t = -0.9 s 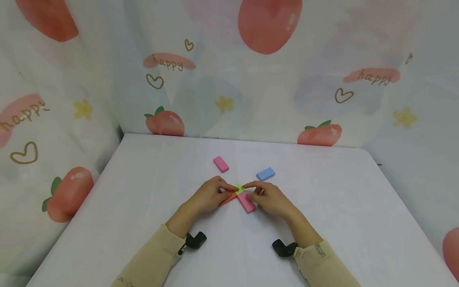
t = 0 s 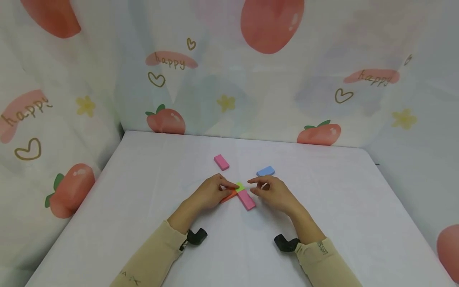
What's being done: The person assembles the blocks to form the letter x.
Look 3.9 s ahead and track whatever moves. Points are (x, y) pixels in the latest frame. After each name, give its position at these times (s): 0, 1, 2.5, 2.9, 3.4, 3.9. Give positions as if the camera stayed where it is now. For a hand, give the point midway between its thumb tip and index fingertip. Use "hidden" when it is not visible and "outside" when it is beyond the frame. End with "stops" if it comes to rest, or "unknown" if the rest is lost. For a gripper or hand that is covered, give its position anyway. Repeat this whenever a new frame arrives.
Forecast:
right hand: (258, 186) (265, 171) (272, 170) (271, 171) unknown

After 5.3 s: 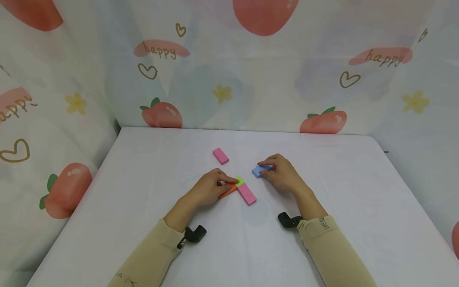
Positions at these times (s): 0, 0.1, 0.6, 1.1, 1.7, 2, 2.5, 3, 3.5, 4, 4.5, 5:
blue rectangular block: (261, 170) (261, 170) (260, 171) (258, 170) (255, 171) (253, 172) (252, 174) stops
right hand: (267, 169) (267, 169) (266, 169) (264, 170) (261, 171) (260, 171) (257, 172) (256, 174) stops

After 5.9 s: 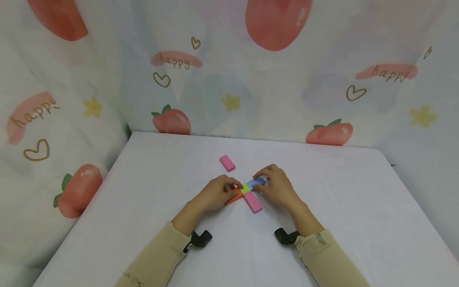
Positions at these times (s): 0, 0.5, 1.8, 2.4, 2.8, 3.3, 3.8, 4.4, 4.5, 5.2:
left hand: (248, 190) (248, 190) (248, 189) (249, 189) (249, 190) (249, 190) (249, 190) (247, 186) (246, 185) (239, 174)
right hand: (261, 183) (259, 184) (257, 192) stops

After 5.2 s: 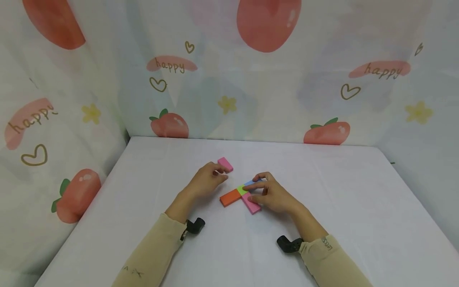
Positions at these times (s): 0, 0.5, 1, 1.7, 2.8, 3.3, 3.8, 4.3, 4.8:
left hand: (236, 175) (233, 166) stops

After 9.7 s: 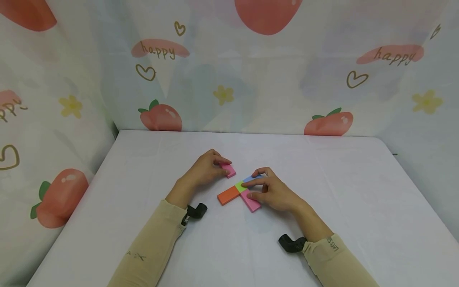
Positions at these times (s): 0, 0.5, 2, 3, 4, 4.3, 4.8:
left hand: (237, 167) (239, 169) (242, 172) (245, 175) stops

